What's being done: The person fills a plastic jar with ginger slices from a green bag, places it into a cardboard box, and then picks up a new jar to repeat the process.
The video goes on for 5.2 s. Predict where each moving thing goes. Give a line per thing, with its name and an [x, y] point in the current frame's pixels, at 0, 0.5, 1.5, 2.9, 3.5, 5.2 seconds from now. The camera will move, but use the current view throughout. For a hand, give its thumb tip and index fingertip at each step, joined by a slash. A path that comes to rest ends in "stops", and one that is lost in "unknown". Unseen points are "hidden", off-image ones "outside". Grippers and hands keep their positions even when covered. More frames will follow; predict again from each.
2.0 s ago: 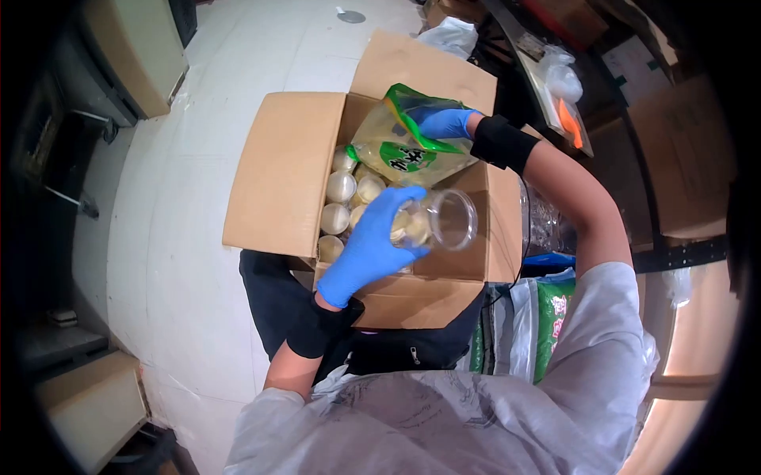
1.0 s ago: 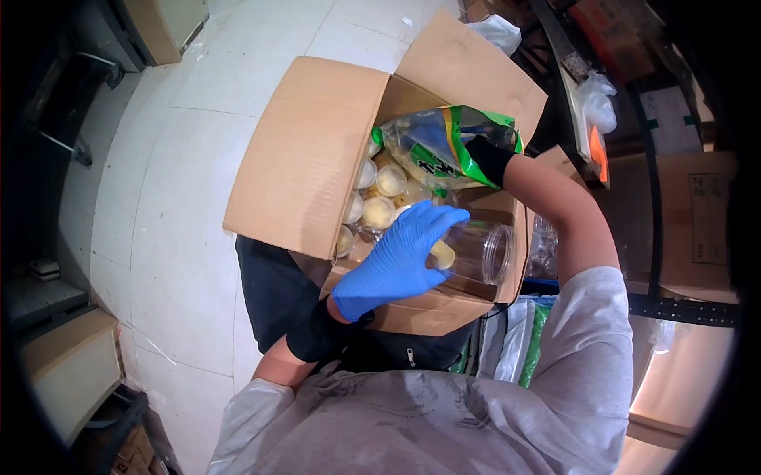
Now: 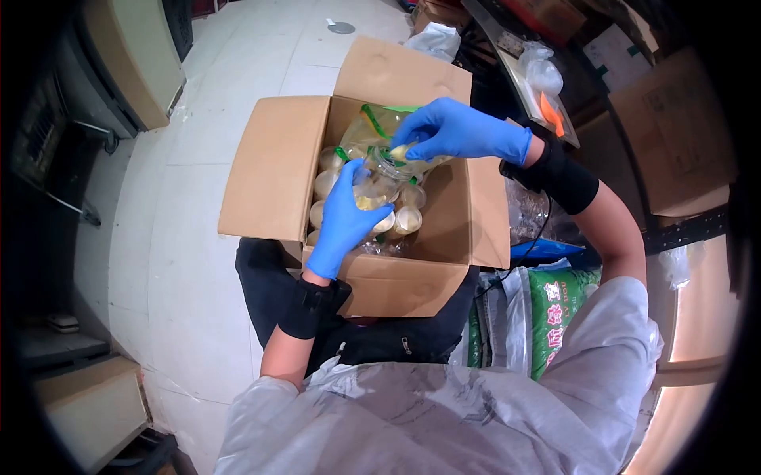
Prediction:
clear plastic jar: [380, 178] [378, 173] [363, 165] [366, 168] [372, 171] [400, 197]
green ginger bag: [390, 137] [390, 137] [414, 147] [419, 144] [422, 145] [415, 143]
left hand: [394, 205]/[360, 156] [389, 200]/[357, 156] [382, 194]/[348, 156] [384, 196]/[350, 156] [389, 200]/[355, 158] [401, 222]/[380, 170]
right hand: [409, 151]/[398, 141] [423, 147]/[417, 130] [419, 120]/[409, 124] [416, 117]/[398, 115] [459, 112]/[461, 113] [430, 125]/[423, 122]

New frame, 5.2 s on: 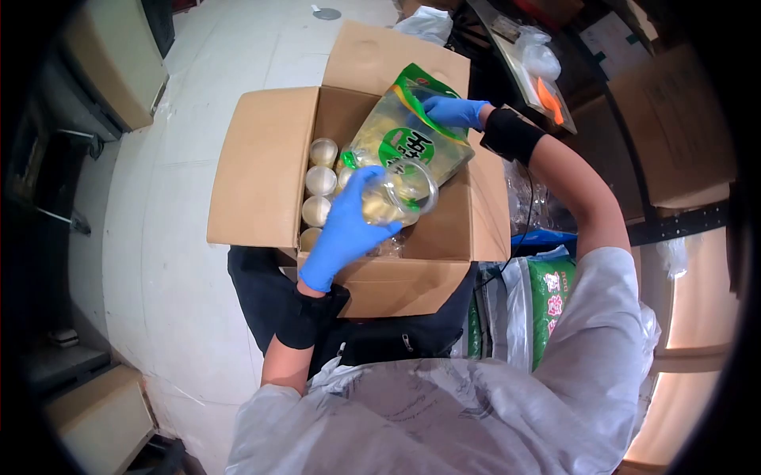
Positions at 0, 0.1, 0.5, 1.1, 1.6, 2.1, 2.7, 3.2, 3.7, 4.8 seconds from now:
clear plastic jar: [398, 196] [409, 209] [413, 216] [410, 211] [412, 216] [410, 214] [407, 208] [396, 194] [379, 175] [367, 172]
green ginger bag: [410, 133] [405, 136] [403, 140] [409, 142] [413, 143] [413, 143] [420, 141] [435, 144] [493, 163] [493, 163]
large ginger slice: hidden hidden hidden hidden hidden hidden hidden [459, 119] [421, 125] [384, 164]
left hand: [401, 222]/[377, 167] [403, 228]/[388, 176] [399, 227]/[399, 189] [397, 229]/[394, 182] [397, 230]/[397, 190] [396, 229]/[397, 189] [398, 234]/[394, 184] [401, 224]/[380, 171] [393, 208]/[359, 158] [384, 199]/[352, 155]
right hand: [426, 114]/[419, 111] [419, 113]/[412, 101] [386, 136]/[379, 135] [400, 125]/[386, 135] [398, 130]/[381, 140] [401, 129]/[385, 139] [420, 118]/[415, 118] [467, 114]/[468, 111] [443, 121]/[439, 112] [395, 165]/[395, 156]

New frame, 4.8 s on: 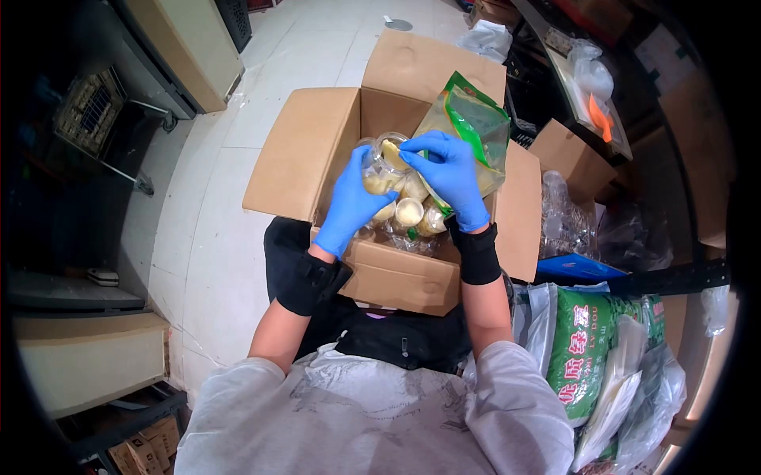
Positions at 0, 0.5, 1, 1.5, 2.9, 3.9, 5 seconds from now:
clear plastic jar: [385, 164] [383, 167] [387, 168] [391, 173] [391, 164] [363, 152] [385, 160]
green ginger bag: [467, 137] [467, 137] [467, 137] [467, 137] [456, 145] [451, 151] [449, 146]
large ginger slice: [394, 154] [390, 153] [397, 159] [398, 172] hidden hidden hidden
left hand: [399, 190]/[373, 147] [393, 189]/[370, 148] [395, 194]/[372, 150] [392, 199]/[378, 156] [407, 198]/[387, 147] [386, 173]/[348, 137] [400, 190]/[370, 146]
right hand: [404, 156]/[404, 147] [402, 154]/[401, 147] [410, 154]/[407, 144] [410, 167]/[403, 155] [469, 118]/[461, 110] [431, 149]/[427, 152] [488, 128]/[491, 135]

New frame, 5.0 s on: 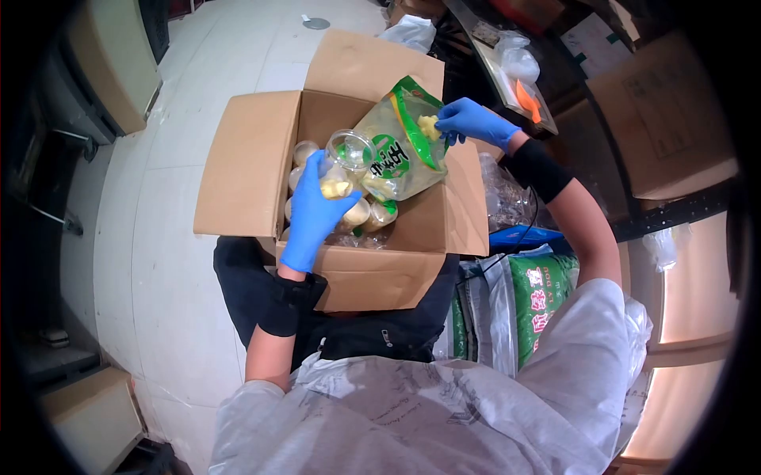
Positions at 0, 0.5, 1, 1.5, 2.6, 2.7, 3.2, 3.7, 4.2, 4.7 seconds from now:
clear plastic jar: [344, 163] [360, 173] [361, 172] [332, 159] [330, 157] [331, 158] [341, 165] [355, 171] stops
lobed ginger slice: [429, 126] [397, 147] [349, 189] hidden hidden hidden hidden hidden hidden hidden
long ginger slice: hidden hidden hidden hidden hidden hidden [426, 125] [405, 123] [354, 150] [355, 163]
left hand: [362, 191]/[325, 150] [368, 204]/[342, 155] [371, 203]/[345, 154] [353, 185]/[315, 148] [350, 182]/[310, 147] [351, 182]/[312, 148] [358, 193]/[323, 153] [365, 204]/[336, 159] [364, 200]/[335, 155] [368, 199]/[340, 152]
right hand: [437, 123]/[439, 129] [414, 142]/[410, 147] [401, 134]/[399, 140] [408, 136]/[403, 137] [368, 144]/[360, 149] [376, 131]/[367, 136] [426, 129]/[423, 120] [412, 114]/[407, 104] [372, 159]/[361, 142] [374, 156]/[359, 146]

